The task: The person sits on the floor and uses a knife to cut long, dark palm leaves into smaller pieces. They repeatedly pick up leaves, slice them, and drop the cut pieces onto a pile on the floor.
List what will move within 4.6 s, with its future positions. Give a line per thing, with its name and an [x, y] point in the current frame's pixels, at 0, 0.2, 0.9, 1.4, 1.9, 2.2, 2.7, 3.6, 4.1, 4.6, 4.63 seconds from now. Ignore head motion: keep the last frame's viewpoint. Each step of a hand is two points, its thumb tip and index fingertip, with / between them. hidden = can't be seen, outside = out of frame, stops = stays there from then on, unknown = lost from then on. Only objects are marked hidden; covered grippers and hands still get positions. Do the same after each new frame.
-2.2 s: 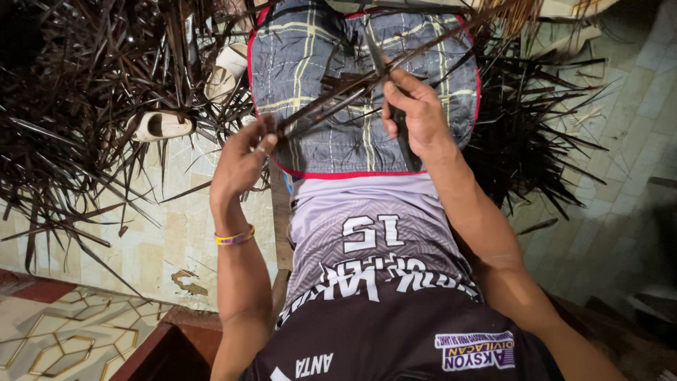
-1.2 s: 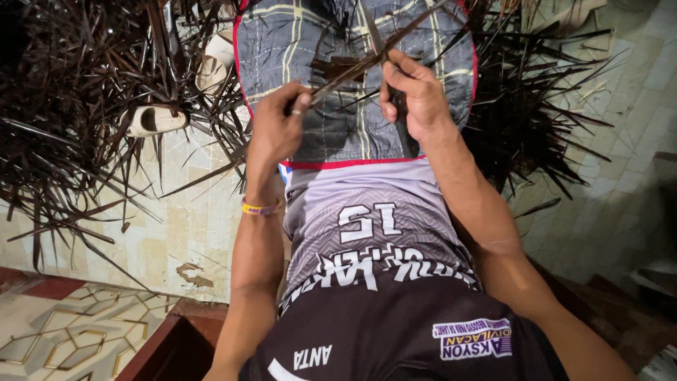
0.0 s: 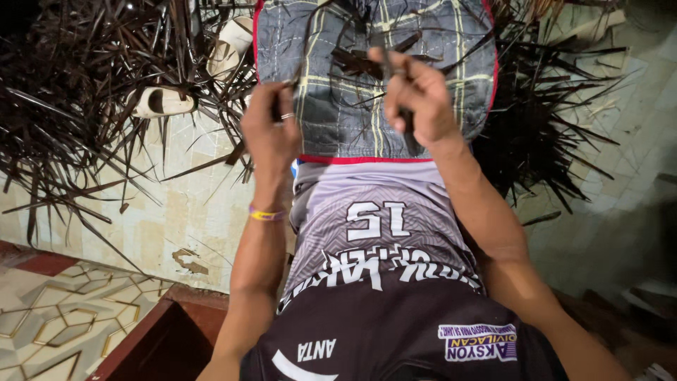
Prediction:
black-handled knife: [397, 85] [378, 82] [432, 96] [436, 87] [400, 92] [392, 94] [411, 85] [415, 73] [398, 73] [424, 69] [425, 69]
dark palm leaf with thin midrib: [312, 51] [340, 36] [393, 67] [373, 60] [401, 64] [398, 65] [402, 64] [379, 66] [382, 61] [370, 69] [370, 69]
narrow dark leaf strip: hidden hidden hidden hidden hidden hidden hidden [353, 117] [360, 88] [343, 116] [343, 116]
left hand: [283, 92]/[285, 87] [302, 73]/[308, 63] [365, 92]/[363, 72] [299, 105]/[306, 113] [328, 109]/[335, 120] [333, 104]/[337, 113] [317, 120]/[324, 134] [299, 118]/[303, 124] [352, 73]/[356, 74] [275, 105]/[282, 111] [269, 105]/[277, 110]
right hand: [391, 80]/[377, 56] [365, 94]/[363, 76] [428, 56]/[431, 59] [464, 51]/[430, 38] [394, 86]/[381, 61] [379, 99]/[370, 91] [408, 76]/[398, 46] [412, 64]/[405, 35] [395, 66]/[395, 71] [424, 53]/[422, 25] [425, 53]/[423, 25]

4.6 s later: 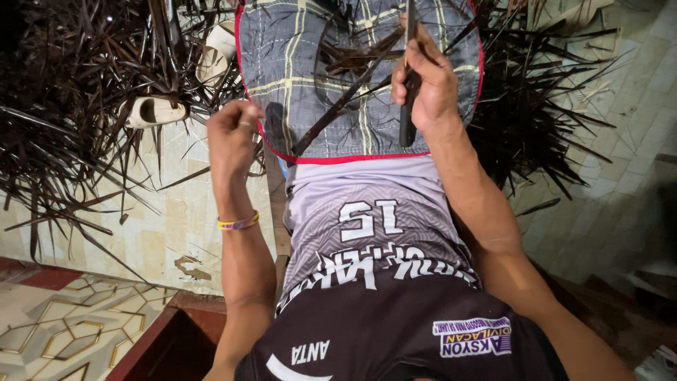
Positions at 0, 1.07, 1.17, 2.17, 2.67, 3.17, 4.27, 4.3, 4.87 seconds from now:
black-handled knife: [409, 66] [408, 69] [381, 90] [394, 84] [377, 96] [382, 83] [358, 111] [359, 111] [401, 72]
dark palm leaf with thin midrib: [354, 69] [343, 72] [337, 76] [347, 78] [340, 90] [346, 73] [351, 92] [352, 91] [336, 84]
left hand: [256, 110]/[264, 114] [285, 117]/[287, 121] [298, 110]/[298, 115] [301, 115]/[302, 123] [300, 117]/[301, 129] [305, 99]/[310, 103] [326, 96]/[327, 104] [328, 95]/[330, 102] [284, 121]/[282, 121]
right hand: [407, 50]/[405, 22] [402, 50]/[389, 37] [369, 75]/[353, 63] [386, 70]/[371, 48] [372, 88]/[356, 64] [381, 74]/[370, 49] [347, 105]/[330, 82] [348, 103]/[332, 82] [397, 57]/[388, 30]

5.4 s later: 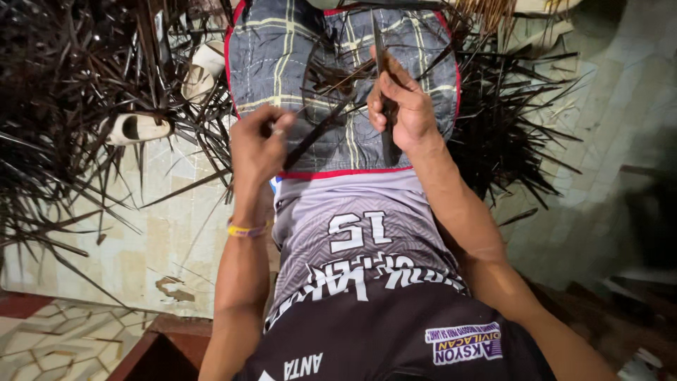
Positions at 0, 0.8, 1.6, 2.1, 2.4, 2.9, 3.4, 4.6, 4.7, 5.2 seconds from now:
black-handled knife: [384, 90] [414, 69] [370, 102] [396, 102] [406, 106] [452, 86] [447, 88] [436, 97] [434, 95] [431, 93]
dark palm leaf with thin midrib: [344, 83] [303, 98] [332, 103] [328, 78] outside hidden hidden hidden hidden hidden
narrow dark leaf strip: [317, 132] [317, 132] [317, 132] [317, 132] [317, 132] [317, 132] [317, 132] [317, 132] [314, 112] [257, 96]
bunch of brown leaf scraps: [338, 78] [338, 78] [338, 78] [338, 78] [338, 78] [338, 78] [338, 78] [338, 78] [338, 78] [354, 56]
left hand: [290, 120]/[293, 124] [173, 139]/[181, 143] [305, 134]/[303, 139] [255, 111]/[255, 112] [378, 20]/[380, 7] outside [451, 16]/[445, 9] [290, 103]/[249, 82] [314, 106]/[264, 70] [327, 53]/[336, 47]
right hand: [379, 80]/[370, 52] [418, 57]/[420, 29] [368, 85]/[354, 71] [405, 63]/[381, 57] [392, 77]/[398, 94] [443, 66]/[436, 86] [439, 68]/[430, 84] [437, 71]/[419, 79] [436, 69]/[419, 77] [429, 70]/[419, 82]

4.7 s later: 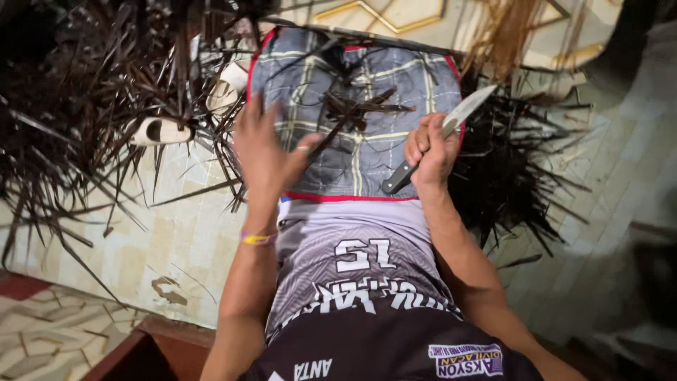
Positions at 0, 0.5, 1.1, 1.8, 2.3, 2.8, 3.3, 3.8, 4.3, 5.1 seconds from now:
black-handled knife: [437, 140] [434, 139] [434, 139] [365, 130] [373, 125] [375, 123] [379, 124] stops
long dark palm leaf: hidden hidden hidden hidden [258, 1] outside outside outside [325, 15] [336, 18]
narrow dark leaf strip: [323, 145] [273, 124] hidden hidden hidden hidden hidden hidden hidden hidden
bunch of brown leaf scraps: [354, 109] [366, 97] [376, 95] hidden hidden hidden hidden hidden hidden hidden
left hand: [323, 140]/[281, 104] [342, 92]/[351, 88] [364, 117]/[372, 84] [273, 125]/[244, 105] outside/[254, 4] [279, 13]/[281, 4] [270, 0]/outside [301, 78]/[316, 65] [349, 109]/[351, 119] [334, 32]/[341, 28]
right hand: [440, 117]/[424, 122] [433, 118]/[423, 127] [426, 116]/[422, 130] [343, 125]/[343, 110] [357, 117]/[354, 109] [359, 116]/[355, 109] [361, 114]/[358, 107] [362, 109]/[359, 107] [374, 106]/[360, 108] [372, 133]/[361, 130]

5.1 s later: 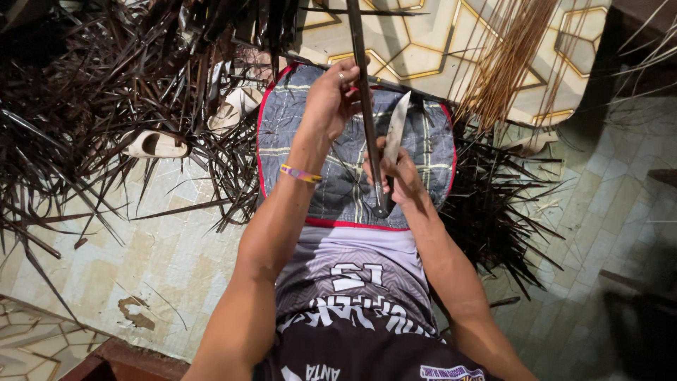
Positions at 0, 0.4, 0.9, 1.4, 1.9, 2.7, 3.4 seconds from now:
black-handled knife: [390, 157] [395, 156] [399, 149] [406, 153] [413, 155] [386, 157] [359, 165]
long dark palm leaf: [360, 58] [297, 108] [206, 162] [202, 105] [217, 106] [271, 30] [412, 91]
left hand: [355, 70]/[361, 68] [301, 99]/[283, 53] [242, 154]/[242, 133] [195, 99]/[190, 99] [206, 102]/[200, 101] [281, 75]/[282, 65] [335, 152]/[339, 157]
right hand: [382, 162]/[370, 158] [395, 150]/[370, 153] [384, 142]/[374, 131] [398, 129]/[389, 125] [418, 129]/[401, 138] [370, 155]/[368, 135] [364, 164]/[347, 171]

